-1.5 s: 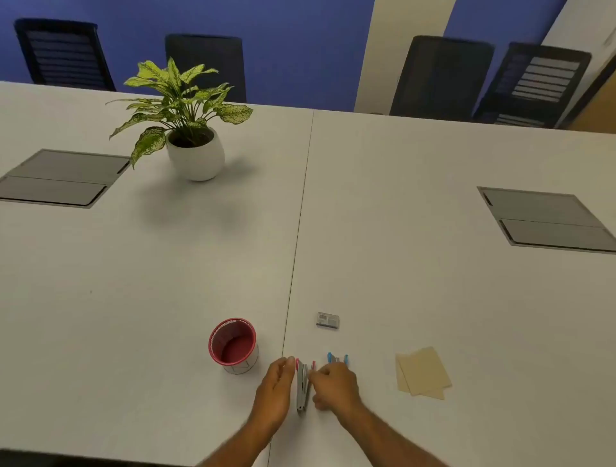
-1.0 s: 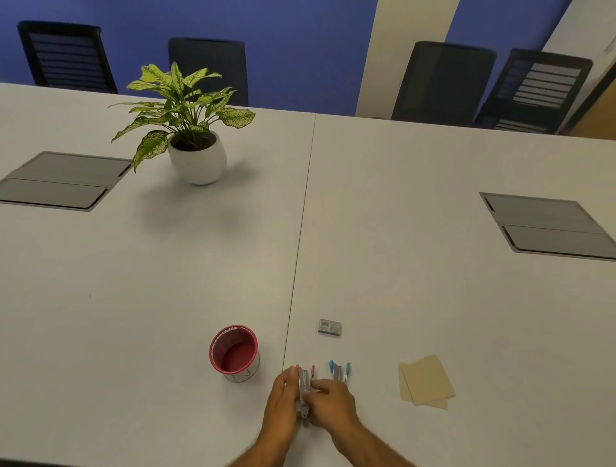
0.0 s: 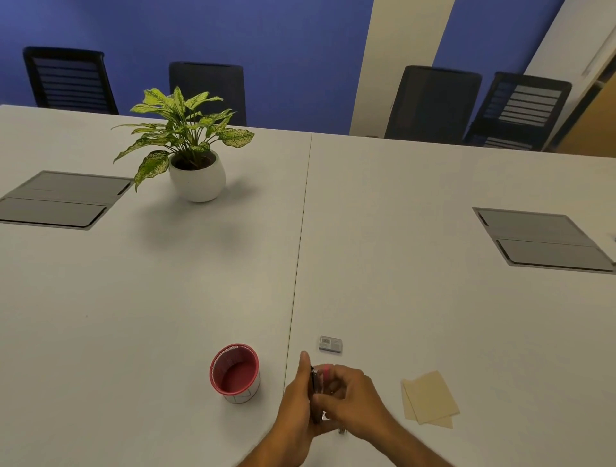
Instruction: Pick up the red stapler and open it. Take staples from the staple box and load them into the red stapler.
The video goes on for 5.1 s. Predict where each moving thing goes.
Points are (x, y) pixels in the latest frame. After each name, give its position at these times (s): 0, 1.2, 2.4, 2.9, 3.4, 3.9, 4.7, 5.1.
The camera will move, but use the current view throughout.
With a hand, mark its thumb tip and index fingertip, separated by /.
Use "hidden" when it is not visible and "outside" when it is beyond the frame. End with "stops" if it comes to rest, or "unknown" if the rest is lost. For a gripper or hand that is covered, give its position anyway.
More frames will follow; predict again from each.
red stapler: (317, 391) (324, 395) (318, 381) (317, 359) (333, 359) (334, 341) (368, 407) (360, 396)
left hand: (307, 354)/(339, 373) (313, 350)/(342, 367) (266, 344)/(306, 341) (255, 349)/(290, 338) (298, 359)/(308, 353) (323, 343)/(327, 336) (319, 345)/(324, 337) (317, 345)/(322, 336)
right hand: (316, 401)/(311, 388) (327, 386)/(326, 389) (339, 368)/(343, 354) (338, 357)/(337, 355) (344, 336)/(340, 336) (334, 341)/(337, 324) (324, 352)/(325, 347) (325, 347)/(333, 353)

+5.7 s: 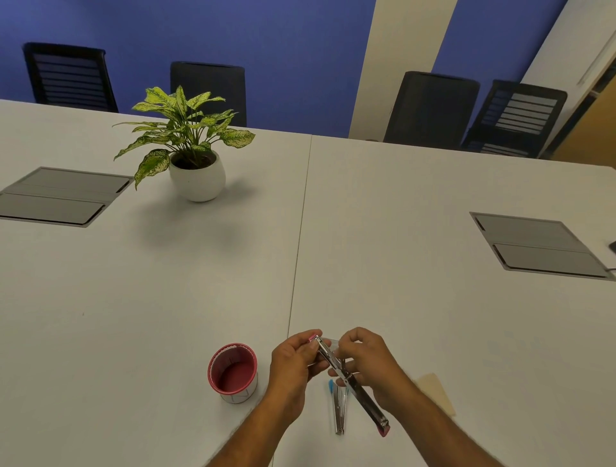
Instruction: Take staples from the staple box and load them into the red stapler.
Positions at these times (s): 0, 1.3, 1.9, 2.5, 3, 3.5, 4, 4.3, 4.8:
red stapler: (350, 382) (348, 380) (345, 379) (344, 380) (311, 355) (311, 351) (315, 348) (328, 355) (331, 387)
left hand: (314, 344)/(320, 334) (310, 338)/(311, 331) (318, 346)/(310, 330) (313, 337)/(312, 333) (297, 336)/(325, 334) (299, 333)/(329, 329) (299, 332)/(329, 327) (300, 334)/(327, 334) (253, 336)/(258, 342)
right hand: (336, 352)/(339, 352) (335, 363)/(328, 360) (335, 362)/(327, 360) (331, 364)/(325, 360) (311, 387)/(304, 354) (318, 374)/(318, 346) (314, 384)/(317, 351) (315, 359)/(325, 356) (329, 391)/(326, 385)

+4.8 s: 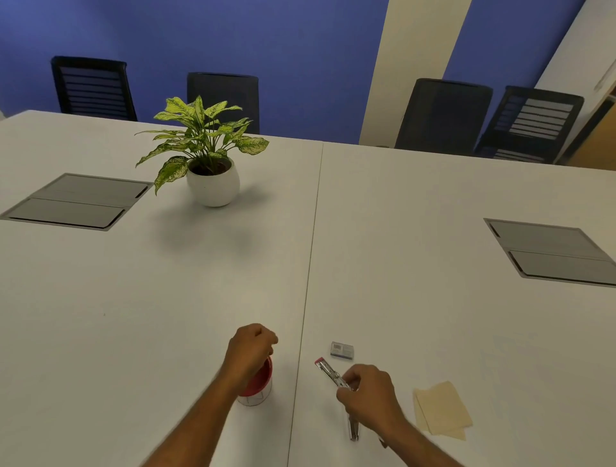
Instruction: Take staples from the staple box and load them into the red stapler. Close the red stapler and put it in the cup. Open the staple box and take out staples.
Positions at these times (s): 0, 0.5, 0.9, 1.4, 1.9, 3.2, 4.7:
red stapler: (346, 391) (328, 405) (325, 414) stops
left hand: (269, 339)/(274, 345) (253, 363)/(255, 353) (254, 371)/(255, 352) (259, 339)/(260, 329) (334, 364)/(326, 334) (347, 343)/(336, 348) (342, 350)/(339, 354)
right hand: (344, 395)/(341, 390) (322, 398)/(325, 395) (320, 403)/(324, 399) (319, 379)/(331, 380) (350, 376)/(364, 346) (361, 352)/(368, 347) (373, 358)/(364, 351)

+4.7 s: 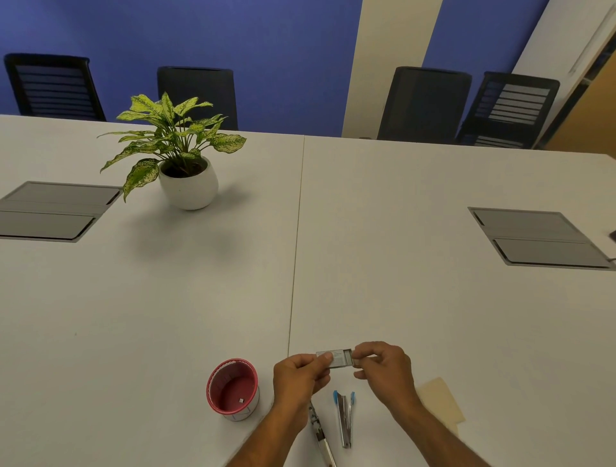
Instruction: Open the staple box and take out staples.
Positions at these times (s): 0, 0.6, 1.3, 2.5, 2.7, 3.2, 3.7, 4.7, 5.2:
small staple box: (336, 358) (335, 356) (336, 355) (332, 353) (326, 356) (318, 363) (318, 364) hidden hidden
silver staple strip: hidden hidden hidden (357, 345) (360, 347) (357, 358) (357, 360) (349, 364) (353, 369)
left hand: (329, 357)/(326, 362) (329, 357)/(327, 361) (330, 355)/(327, 359) (324, 353)/(320, 359) (320, 356)/(309, 359) (310, 362)/(302, 359) (307, 354)/(301, 355) (346, 369)/(351, 358) (344, 373)/(347, 361)
right hand: (362, 362)/(352, 357) (343, 353)/(347, 356) (350, 353)/(351, 358) (355, 347)/(359, 353) (359, 349)/(364, 355) (360, 360)/(361, 363) (358, 362)/(361, 362) (354, 371)/(354, 361) (358, 377)/(357, 366)

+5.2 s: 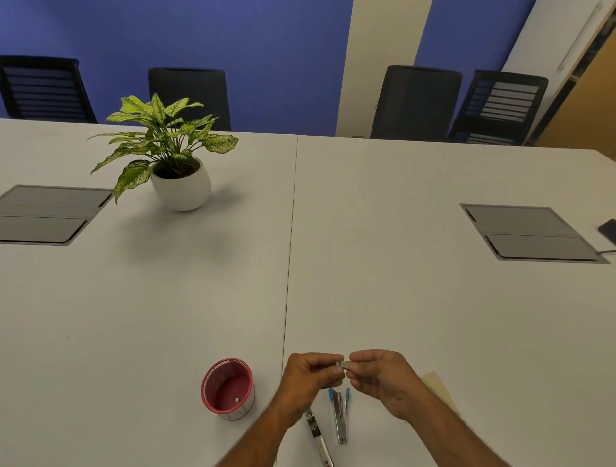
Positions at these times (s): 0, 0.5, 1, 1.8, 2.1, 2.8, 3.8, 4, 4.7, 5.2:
small staple box: hidden (319, 364) (319, 364) (319, 364) (316, 361) (326, 359) (338, 367) (338, 369) (334, 373) (333, 368)
silver staple strip: (346, 365) (365, 382) hidden hidden (373, 406) stops
silver staple strip: hidden (322, 358) (314, 359) (339, 366) (347, 369) (345, 361) (350, 360) hidden hidden hidden
left hand: (338, 370)/(341, 357) (321, 363)/(321, 354) (314, 365)/(315, 355) (315, 365)/(314, 350) (308, 362)/(309, 347) (322, 366)/(319, 353) (341, 375)/(337, 355) (340, 378)/(338, 358) (343, 377)/(338, 355) (340, 378)/(327, 354)
right hand: (352, 373)/(351, 362) (373, 389)/(373, 379) (378, 412)/(369, 405) (343, 374)/(342, 372) (352, 379)/(351, 375) (348, 367)/(351, 366) (358, 355)/(359, 356) (359, 362)/(355, 362) (347, 370)/(346, 369) (344, 374)/(346, 368)

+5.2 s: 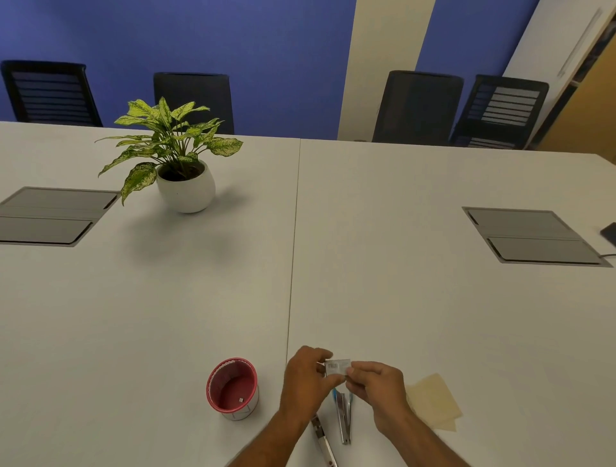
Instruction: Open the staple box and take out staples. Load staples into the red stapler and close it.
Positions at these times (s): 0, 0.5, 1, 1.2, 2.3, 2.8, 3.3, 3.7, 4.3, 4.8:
red stapler: (318, 428) (318, 428) (318, 428) (318, 428) (329, 412) (336, 406) (344, 413) (345, 412) (342, 407) (339, 394)
small staple box: (337, 368) (330, 356) (322, 361) stops
left hand: (344, 378)/(331, 354) (314, 360)/(311, 340) (308, 360)/(303, 341) (306, 361)/(300, 343) (304, 389)/(302, 380) (308, 377)/(316, 367) (317, 374)/(327, 364) (320, 371)/(328, 363) (319, 372)/(326, 362) (311, 370)/(315, 358)
right hand: (348, 375)/(350, 368) (347, 369)/(346, 356) (333, 389)/(334, 357) (330, 390)/(332, 358) (323, 417)/(330, 422) (331, 410)/(333, 402) (322, 396)/(306, 356) (322, 399)/(319, 372) (326, 371)/(327, 374) (334, 384)/(328, 375)

